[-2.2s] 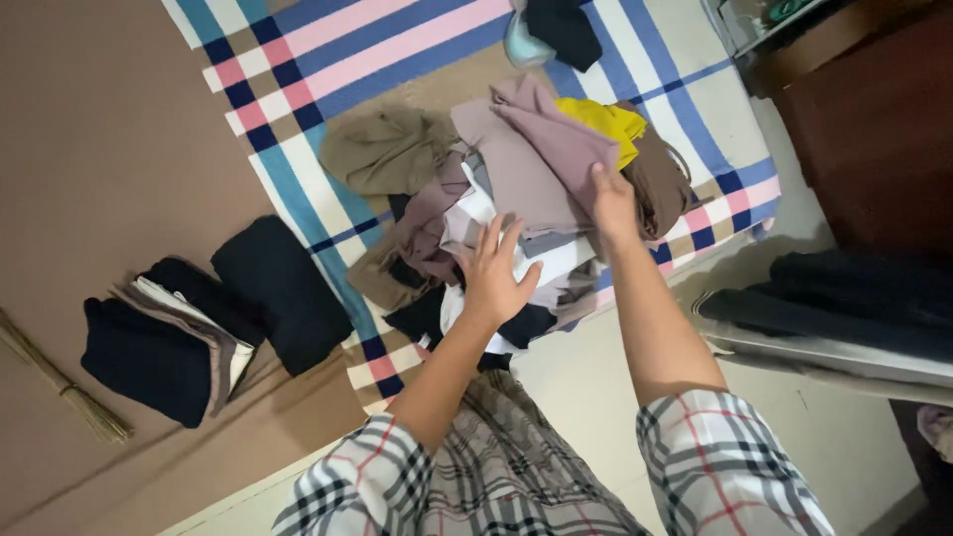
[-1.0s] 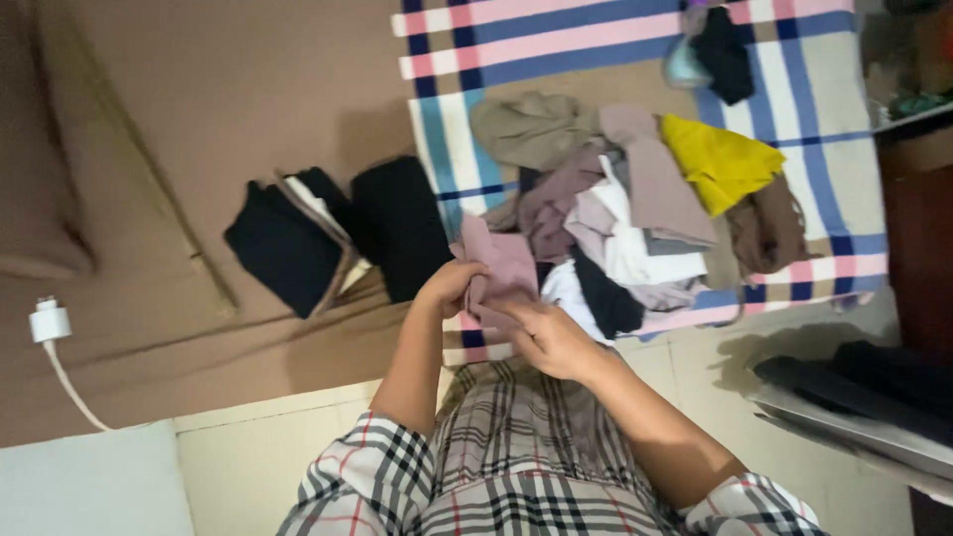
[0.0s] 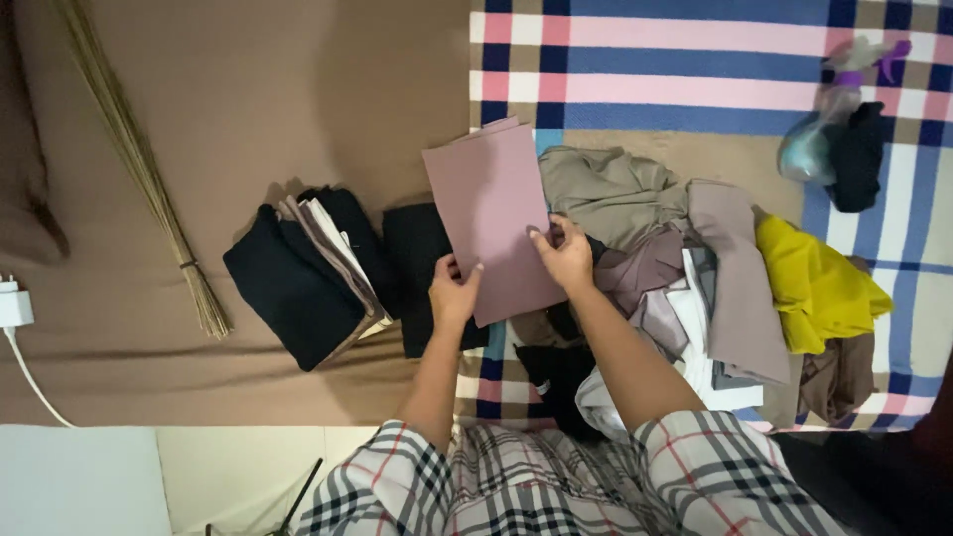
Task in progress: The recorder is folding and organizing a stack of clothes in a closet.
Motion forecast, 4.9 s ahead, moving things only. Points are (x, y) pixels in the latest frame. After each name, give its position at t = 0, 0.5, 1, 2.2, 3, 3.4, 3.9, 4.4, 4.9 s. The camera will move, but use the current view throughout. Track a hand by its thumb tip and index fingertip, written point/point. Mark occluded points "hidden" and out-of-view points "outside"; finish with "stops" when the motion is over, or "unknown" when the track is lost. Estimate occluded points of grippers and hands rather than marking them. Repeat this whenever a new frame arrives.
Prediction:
pink folded cloth: (491, 220) (505, 217) (526, 260) (581, 216) stops
taupe folded cloth: (740, 283) (740, 283) (740, 283) (787, 294) (763, 317) (741, 328) (519, 227) (521, 241) (522, 220)
gray folded cloth: (721, 369) (721, 369) (721, 369) (721, 369) (721, 369) (721, 369) (721, 369) (721, 369) (736, 338)
left hand: (477, 263)/(457, 253) (502, 290)/(493, 288) (513, 347)/(504, 340) (815, 352)/(754, 296) (766, 391)/(738, 314) (705, 358)/(644, 309) (513, 281)/(509, 273) (524, 316)/(496, 295) (738, 384)/(727, 330)
right hand: (533, 233)/(552, 216) (546, 239)/(550, 245) (570, 313)/(596, 269) (828, 402)/(834, 366) (788, 358)/(783, 353) (780, 357)/(757, 339) (573, 287)/(564, 267) (571, 303)/(581, 277) (773, 368)/(796, 359)

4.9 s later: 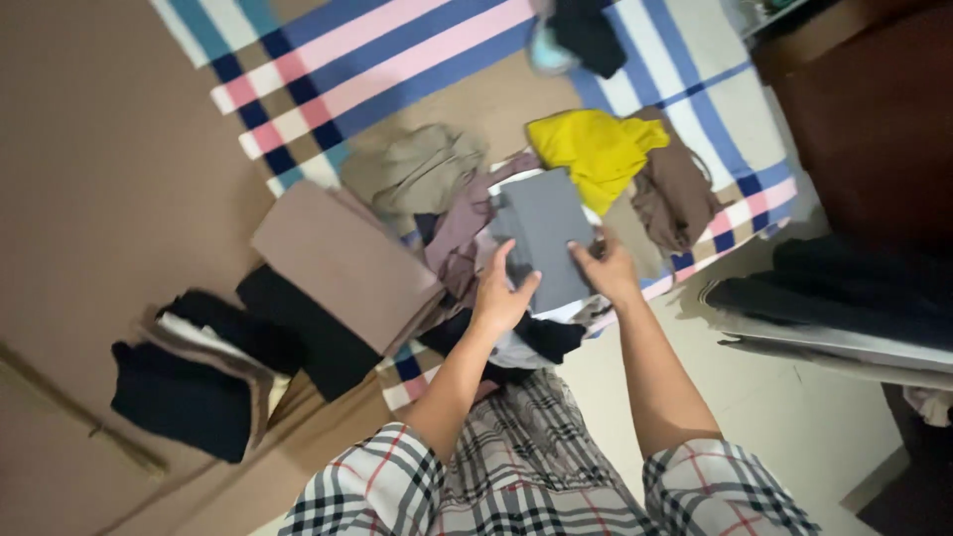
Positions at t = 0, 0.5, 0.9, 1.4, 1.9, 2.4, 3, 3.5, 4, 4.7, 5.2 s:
gray folded cloth: (546, 238) (464, 223) (408, 269) (385, 273) (392, 276) (385, 272) (359, 285) stops
white folded cloth: (566, 310) (566, 310) (566, 310) (566, 310) (566, 310) (566, 310) (557, 242) (529, 237) (356, 275) (353, 274) (316, 303)
left hand: (537, 276)/(511, 239) (481, 250)/(460, 227) (355, 294)/(366, 285) (369, 314)/(345, 310) (357, 319)/(343, 301) (392, 318)/(362, 296) (567, 310)/(564, 271) (491, 250)/(472, 222) (348, 305)/(355, 284) (375, 323)/(345, 313) (391, 328)/(341, 288)
right hand: (571, 247)/(592, 229) (503, 302)/(494, 249) (442, 275)/(447, 235) (384, 303)/(395, 251) (390, 287)/(382, 267) (395, 295)/(396, 259) (604, 256)/(611, 248) (511, 331)/(491, 302) (414, 274)/(401, 264) (393, 284)/(407, 230) (379, 289)/(366, 281)

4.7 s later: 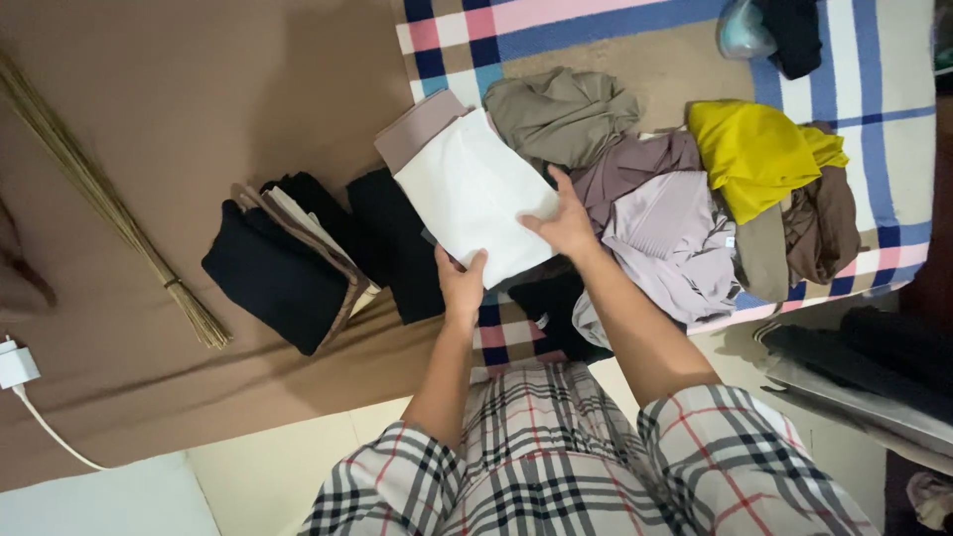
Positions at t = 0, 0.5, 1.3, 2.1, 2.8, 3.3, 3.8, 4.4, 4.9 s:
white folded cloth: (479, 197) (445, 213) (466, 192) (480, 210) stops
lilac ribbed garment: (673, 246) (673, 246) (673, 246) (642, 241) (640, 206) (673, 132) (650, 106) stops
khaki garment: (762, 256) (762, 256) (762, 256) (762, 256) (762, 256) (758, 239) (764, 254) (732, 180) (742, 151)
black garment: (660, 315) (660, 315) (660, 315) (660, 315) (660, 315) (660, 315) (660, 315) (660, 315) (668, 280)
bluish-white garment: (591, 320) (591, 320) (591, 320) (591, 320) (591, 320) (591, 320) (591, 320) (591, 320) (603, 337)
left hand: (485, 252)/(451, 235) (528, 258)/(488, 203) (489, 244)/(477, 220) (623, 271)/(620, 221) (708, 207)/(708, 143) (761, 157)/(764, 80) (735, 265)/(732, 233) (621, 275)/(612, 247) (613, 314)/(596, 260)
right hand: (520, 218)/(549, 167) (506, 219)/(488, 208) (510, 229)/(503, 205) (679, 230)/(694, 202) (749, 239)/(756, 219) (773, 265)/(793, 239) (840, 254)/(814, 248) (803, 242)/(777, 227) (725, 269)/(738, 260)

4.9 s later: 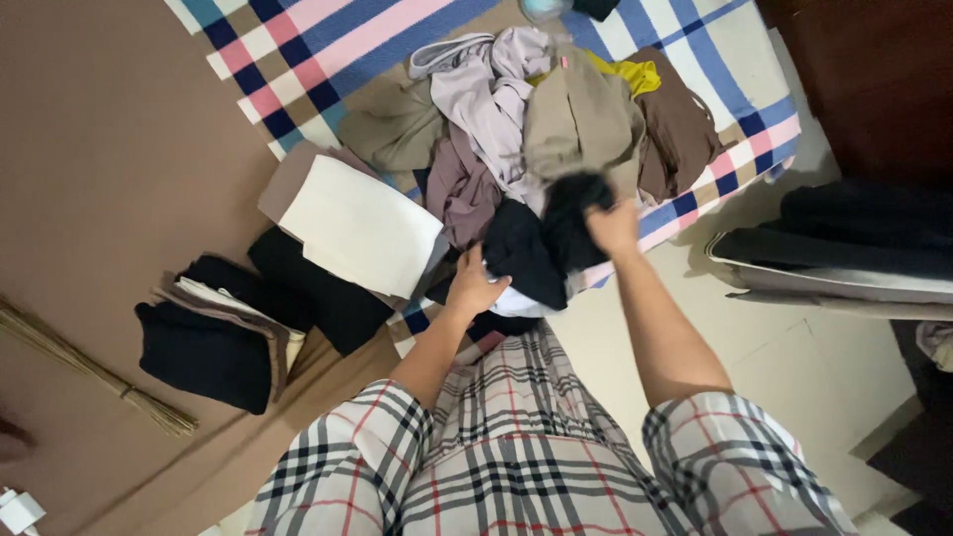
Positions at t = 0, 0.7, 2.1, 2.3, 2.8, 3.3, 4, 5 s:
pink folded cloth: hidden hidden hidden hidden (311, 202) (380, 157) (452, 267) (383, 160)
taupe folded cloth: (287, 179) (287, 179) (287, 179) (287, 179) (256, 204) (302, 244) (385, 325) (357, 193)
gray folded cloth: hidden hidden hidden hidden hidden (277, 365) (395, 462) (289, 397)
white folded cloth: (362, 226) (362, 226) (344, 227) (343, 228) (282, 269) (276, 294) (360, 378) (234, 397)
black garment: (551, 231) (578, 165) (625, 161) stops
bluish-white garment: (514, 301) (542, 217) (567, 187) stops
left hand: (508, 278)/(478, 236) (558, 180)/(541, 120) (402, 265)/(363, 245) (396, 247)/(353, 242) (288, 281)/(322, 263) (250, 248)/(326, 194) (388, 340)/(420, 300) (272, 424)/(298, 389)
right hand: (589, 205)/(601, 192) (562, 202)/(558, 177) (401, 238)/(414, 197) (391, 242)/(410, 197) (341, 310)/(336, 260) (295, 376)/(281, 289) (439, 483)/(395, 427) (355, 193)/(386, 198)

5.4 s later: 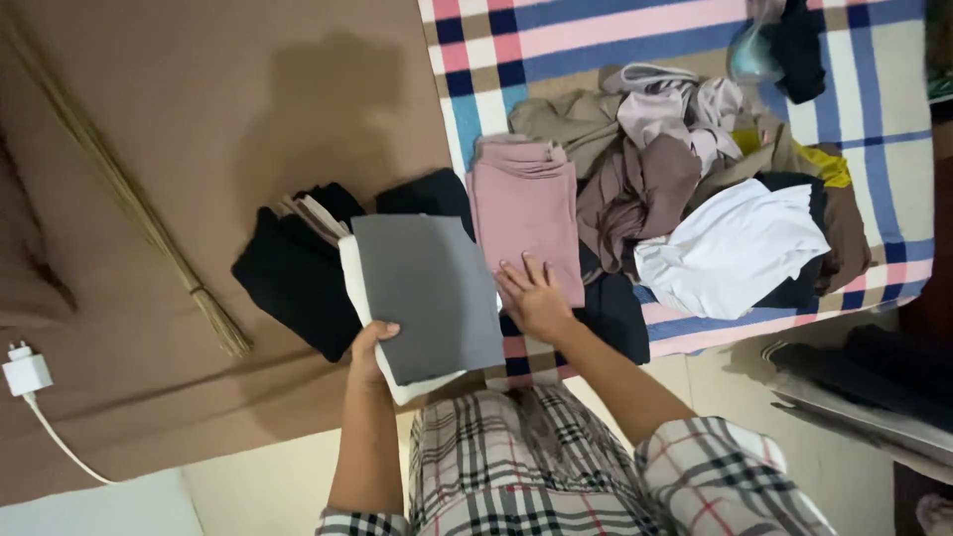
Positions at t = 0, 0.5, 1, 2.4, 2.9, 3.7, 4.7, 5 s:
pink folded cloth: (526, 216) (513, 152) stops
gray folded cloth: (427, 295) (536, 236) (528, 239) (518, 249) (507, 259) (507, 259) (520, 249) (524, 236)
white folded cloth: (357, 290) (474, 221) (475, 223) (500, 186) (481, 192) (481, 192) (509, 182) (476, 224)
left hand: (390, 328)/(413, 303) (493, 273)/(504, 259) (507, 270)/(473, 261) (505, 298)/(480, 264) (374, 309)/(336, 283) (319, 324)/(264, 290) (500, 279)/(474, 256) (511, 254)/(502, 266)
right hand: (505, 305)/(499, 274) (558, 232)/(551, 213) (547, 241)/(574, 201) (531, 267)/(553, 221) (383, 305)/(375, 280) (337, 329)/(318, 293) (541, 271)/(563, 246) (546, 248)/(539, 258)

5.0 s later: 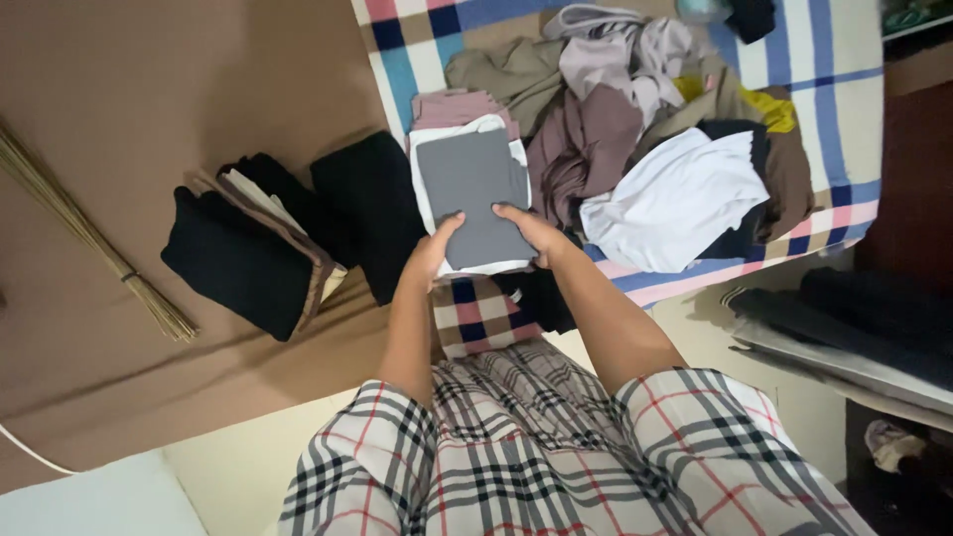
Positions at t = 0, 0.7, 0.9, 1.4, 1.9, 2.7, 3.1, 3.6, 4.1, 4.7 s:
pink folded cloth: (459, 109) (478, 346) (502, 389) outside outside outside outside outside outside outside
gray folded cloth: (474, 197) (511, 309) (554, 367) outside outside outside outside outside outside outside
white folded cloth: (424, 186) (487, 342) (510, 392) outside outside outside outside outside outside outside
left hand: (460, 216)/(456, 229) (491, 311)/(485, 309) (535, 365)/(528, 352) outside outside outside outside outside outside outside
right hand: (495, 207)/(492, 218) (535, 321)/(511, 319) (576, 392)/(546, 377) outside outside outside outside outside outside outside

